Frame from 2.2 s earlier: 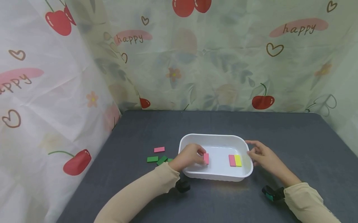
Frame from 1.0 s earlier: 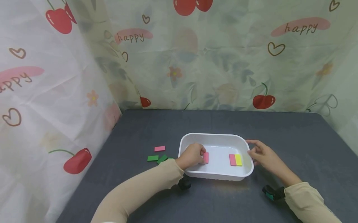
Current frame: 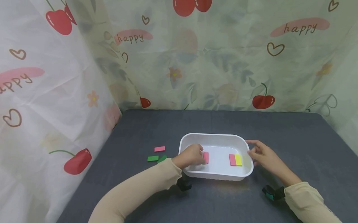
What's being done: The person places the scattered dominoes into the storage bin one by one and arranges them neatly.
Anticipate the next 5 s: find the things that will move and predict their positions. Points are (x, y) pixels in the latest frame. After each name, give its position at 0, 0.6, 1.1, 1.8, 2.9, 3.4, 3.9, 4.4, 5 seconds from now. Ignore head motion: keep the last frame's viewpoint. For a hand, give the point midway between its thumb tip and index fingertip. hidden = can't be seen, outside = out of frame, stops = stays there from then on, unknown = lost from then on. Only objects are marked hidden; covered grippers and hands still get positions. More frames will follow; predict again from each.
pink domino: (206, 158) (210, 158) (218, 160) (223, 159) (227, 160) stops
left hand: (203, 156) (205, 158) (213, 159) (219, 159) (222, 160) (220, 153) (199, 128) (167, 126) (162, 146)

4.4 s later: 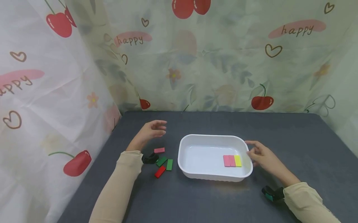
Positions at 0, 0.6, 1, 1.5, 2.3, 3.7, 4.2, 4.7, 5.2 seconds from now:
pink domino: (159, 151) (159, 151) (160, 150) (163, 147) (163, 149) (180, 139) (203, 150) (213, 156) (213, 158)
left hand: (167, 127) (162, 147) (162, 150) (165, 147) (164, 147) (181, 139) (203, 149) (212, 155) (211, 157)

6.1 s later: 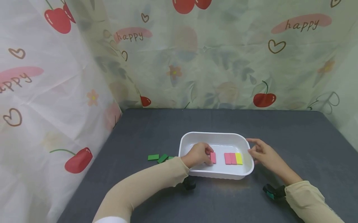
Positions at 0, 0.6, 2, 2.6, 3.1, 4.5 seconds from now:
pink domino: (213, 158) (213, 158) (214, 158) (220, 158) stops

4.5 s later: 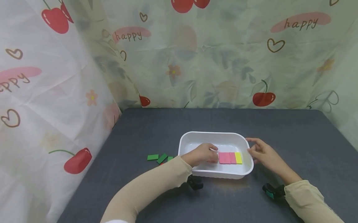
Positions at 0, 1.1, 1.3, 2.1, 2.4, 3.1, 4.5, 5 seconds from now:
green domino: (153, 157) (153, 157) (153, 157) (156, 150) (156, 150) (157, 150) (207, 150) (208, 156)
left hand: (217, 154) (154, 141) (154, 151) (158, 150) (158, 149) (158, 149) (206, 149) (207, 155)

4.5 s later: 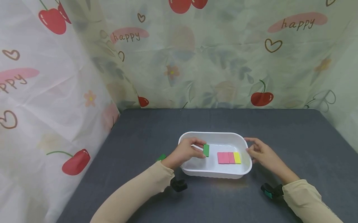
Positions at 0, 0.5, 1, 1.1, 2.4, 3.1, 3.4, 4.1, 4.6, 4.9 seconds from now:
green domino: (206, 151) (207, 156) (207, 158) (207, 158) (207, 158) (207, 158) (209, 157) (214, 157) stops
left hand: (205, 149) (206, 155) (205, 157) (205, 157) (206, 154) (204, 157) (206, 157) (212, 158) (213, 158) (211, 153)

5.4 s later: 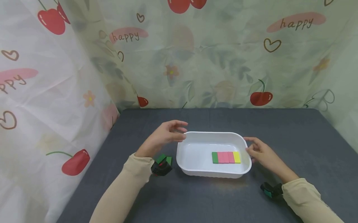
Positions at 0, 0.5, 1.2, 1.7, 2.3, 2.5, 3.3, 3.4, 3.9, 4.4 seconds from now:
green domino: (169, 162) (169, 162) (169, 162) (168, 162) (165, 154) (166, 148) (202, 145) (204, 147) (208, 154) (207, 156)
left hand: (187, 130) (165, 144) (169, 160) (169, 161) (167, 153) (168, 148) (201, 145) (204, 146) (207, 153) (206, 156)

